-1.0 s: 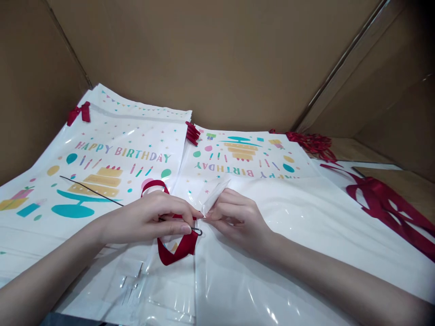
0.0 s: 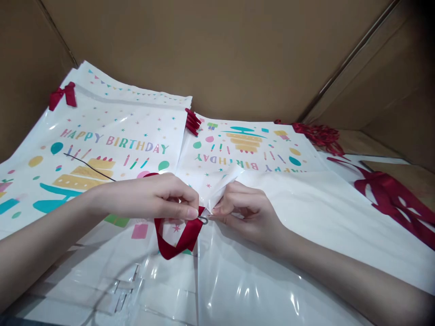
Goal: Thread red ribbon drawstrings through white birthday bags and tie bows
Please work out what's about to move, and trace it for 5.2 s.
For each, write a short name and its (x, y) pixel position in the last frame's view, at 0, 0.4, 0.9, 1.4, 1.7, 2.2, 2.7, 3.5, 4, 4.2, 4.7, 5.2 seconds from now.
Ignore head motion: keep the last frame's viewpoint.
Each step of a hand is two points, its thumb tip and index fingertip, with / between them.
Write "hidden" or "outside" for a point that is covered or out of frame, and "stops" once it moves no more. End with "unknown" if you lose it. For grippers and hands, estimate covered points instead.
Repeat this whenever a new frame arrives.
red ribbon: (175, 249) (177, 250) (183, 249) (182, 249) (183, 251) (184, 251) (184, 252) (183, 252) (180, 250) (180, 250) (178, 250) (175, 251)
long black wire threading needle: (129, 186) (125, 197) (132, 192) stops
left hand: (201, 215)/(179, 225) (194, 222)/(180, 235) (202, 216)/(191, 226) (195, 226)/(194, 232) (193, 228)/(192, 235) (192, 229)/(195, 233) (192, 230)/(196, 232) (191, 229)/(193, 235) (193, 223)/(192, 233) (192, 225)/(191, 233) (191, 225)/(192, 232) (191, 226)/(188, 236)
right hand: (210, 213)/(221, 222) (211, 211)/(216, 219) (210, 213)/(216, 218) (211, 211)/(216, 217) (213, 211)/(218, 216) (214, 210)/(222, 220) (214, 209)/(221, 221) (213, 210)/(223, 221) (210, 212)/(216, 217) (210, 212)/(216, 216) (210, 210)/(213, 213) (209, 208)/(213, 214)

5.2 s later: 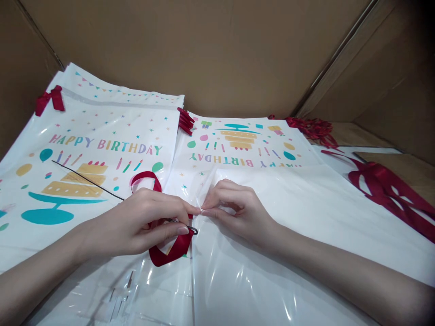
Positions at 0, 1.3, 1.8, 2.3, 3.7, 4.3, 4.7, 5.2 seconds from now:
red ribbon: (168, 255) (173, 254) (172, 255) (171, 253) (177, 265) stops
long black wire threading needle: (122, 199) (118, 203) (116, 203) (114, 201) (119, 211) (120, 215) stops
left hand: (183, 228)/(182, 239) (184, 229)/(181, 241) (184, 228)/(181, 240) (182, 227)/(177, 239) (194, 240)/(183, 250) (195, 243)/(188, 258) (196, 243)/(184, 258) (193, 243)/(182, 254)
right hand: (203, 209)/(207, 215) (206, 207)/(207, 213) (206, 208)/(207, 213) (206, 207)/(207, 212) (212, 204)/(208, 213) (205, 208)/(201, 212) (206, 207)/(206, 213) (210, 207)/(214, 220)

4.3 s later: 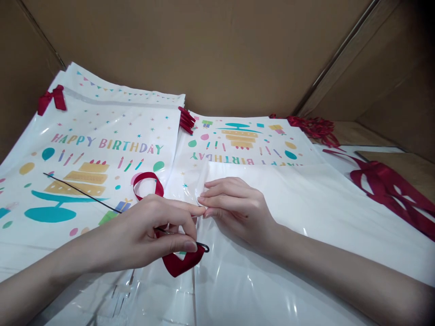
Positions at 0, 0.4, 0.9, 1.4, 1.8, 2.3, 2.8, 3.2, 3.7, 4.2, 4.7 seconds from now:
white plastic gift bag: (291, 266) (292, 266) (291, 266) (294, 270) (292, 267) (292, 266) (295, 270) (295, 271) (297, 273) (304, 281) (319, 306)
red ribbon: (180, 265) (180, 266) (179, 265) (177, 255) (174, 246) (176, 242) (174, 238) (173, 236) (176, 234) (158, 213) (152, 208)
long black wire threading needle: (122, 213) (123, 213) (124, 211) (120, 204) (100, 193) (102, 190) (105, 190) (102, 188) (111, 187) (127, 194) (131, 194)
left hand: (196, 241)/(189, 256) (197, 241)/(185, 256) (194, 241)/(183, 252) (196, 223)/(183, 239) (198, 208)/(176, 227) (197, 204)/(179, 220) (193, 203)/(180, 216) (193, 205)/(184, 209) (191, 204)/(188, 209) (143, 193)/(140, 192) (112, 189)/(109, 190)
right hand: (205, 207)/(202, 210) (207, 206)/(206, 211) (210, 206)/(215, 218) (206, 207)/(215, 218) (203, 209)/(215, 216) (205, 206)/(214, 215) (200, 210)/(209, 212) (207, 205)/(206, 211) (206, 208)/(201, 214) (204, 221)/(197, 223) (204, 223)/(195, 227)

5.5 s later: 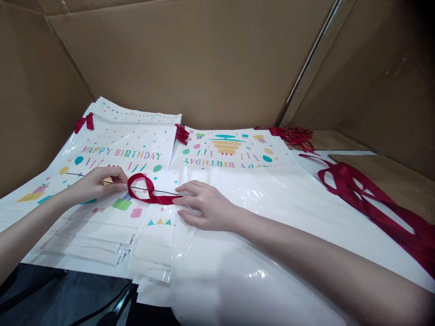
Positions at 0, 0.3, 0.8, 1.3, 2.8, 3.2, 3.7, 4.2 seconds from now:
red ribbon: (152, 195) (152, 194) (154, 200) (151, 201) (165, 195) (173, 196) (175, 196) (177, 195)
long black wire threading needle: (133, 187) (131, 192) (169, 195) hidden hidden hidden hidden hidden
left hand: (128, 186)/(123, 188) (130, 189)/(124, 193) (152, 194)/(145, 199) (174, 192)/(170, 195) (154, 190)/(152, 196) (173, 193)/(171, 197) (176, 189)/(174, 194) (177, 191)/(174, 193)
right hand: (180, 212)/(174, 205) (179, 213)/(174, 205) (178, 214)/(170, 204) (178, 215)/(168, 206) (181, 206)/(175, 188) stops

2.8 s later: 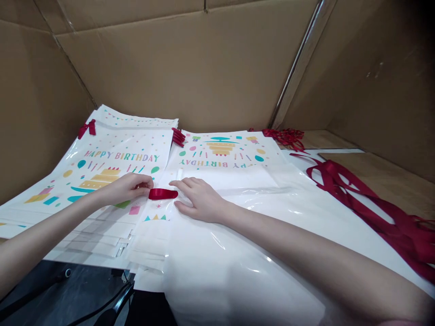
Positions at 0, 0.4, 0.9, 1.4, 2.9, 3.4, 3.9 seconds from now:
white plastic gift bag: (248, 248) (247, 245) (248, 247) (247, 248) (219, 245) stops
red ribbon: (162, 194) (170, 195) (172, 195) (175, 194) (214, 189) stops
left hand: (152, 189)/(151, 195) (169, 191)/(168, 195) (173, 187)/(170, 192) (174, 189)/(171, 191) (185, 197)/(188, 184) stops
right hand: (176, 203)/(171, 187) (178, 202)/(172, 186) (177, 203)/(172, 187) (178, 203)/(173, 187) (305, 193)/(291, 181) (309, 189)/(296, 189) (311, 191)/(312, 195)

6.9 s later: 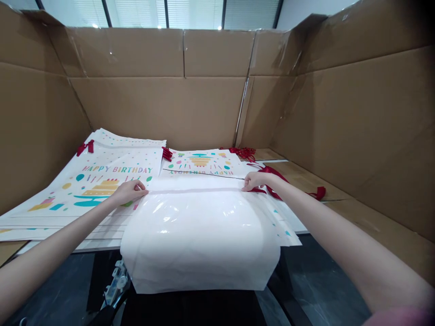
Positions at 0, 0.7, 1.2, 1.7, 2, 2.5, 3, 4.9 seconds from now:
left hand: (149, 190)/(144, 191) (149, 191)/(144, 194) (150, 191)/(145, 194) (147, 190)/(140, 194) (145, 189)/(139, 193) (145, 189)/(138, 194) (143, 188)/(141, 189) (167, 197)/(170, 191)
right hand: (244, 194)/(248, 189) (252, 189)/(251, 184) (251, 189)/(251, 185) (253, 190)/(253, 186) (253, 189)/(252, 185) (254, 190)/(253, 186) (253, 190)/(252, 186) (258, 193)/(262, 189)

